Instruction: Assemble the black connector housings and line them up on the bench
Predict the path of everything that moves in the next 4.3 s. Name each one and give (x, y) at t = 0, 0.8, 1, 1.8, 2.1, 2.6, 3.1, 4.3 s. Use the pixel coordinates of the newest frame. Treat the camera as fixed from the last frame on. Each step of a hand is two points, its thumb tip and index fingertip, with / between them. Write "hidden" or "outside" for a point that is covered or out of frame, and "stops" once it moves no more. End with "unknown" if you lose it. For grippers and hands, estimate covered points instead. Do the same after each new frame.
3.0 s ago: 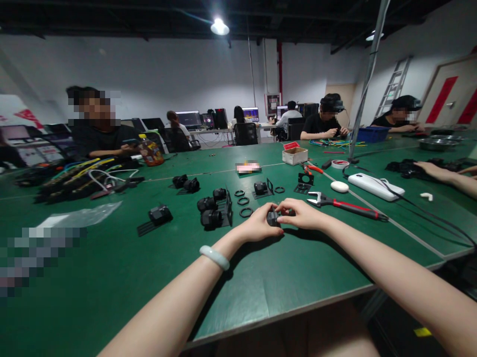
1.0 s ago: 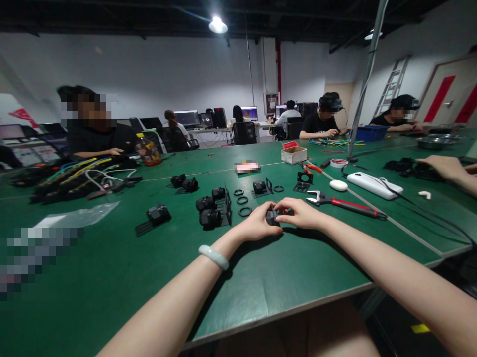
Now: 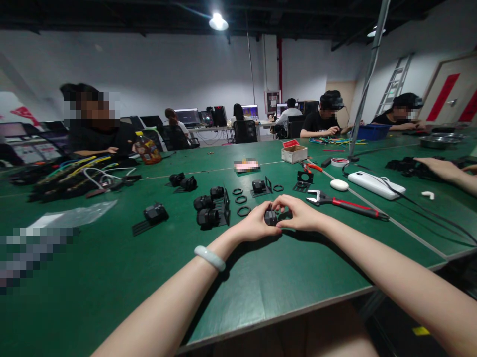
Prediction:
adjustable wrench with red and black handle: (345, 205) (345, 205) (345, 205) (345, 205) (345, 205) (345, 205) (345, 205) (336, 203)
right hand: (281, 227)/(274, 212) (281, 226)/(276, 212) (281, 225)/(276, 212) (280, 222)/(275, 214) (279, 221)/(275, 214) (279, 220)/(275, 214) (283, 226)/(276, 211) (341, 210)/(334, 194)

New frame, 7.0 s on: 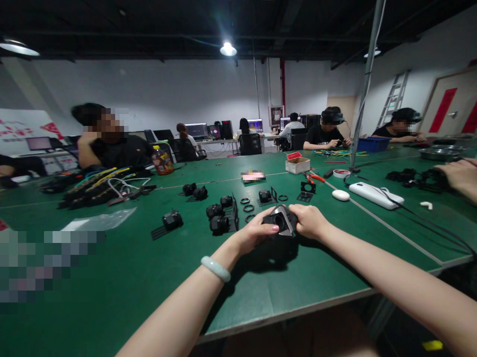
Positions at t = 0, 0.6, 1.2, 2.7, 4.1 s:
left hand: (279, 231)/(286, 209) (286, 232)/(284, 202) (289, 227)/(281, 201) (286, 226)/(275, 200) (271, 214)/(270, 199)

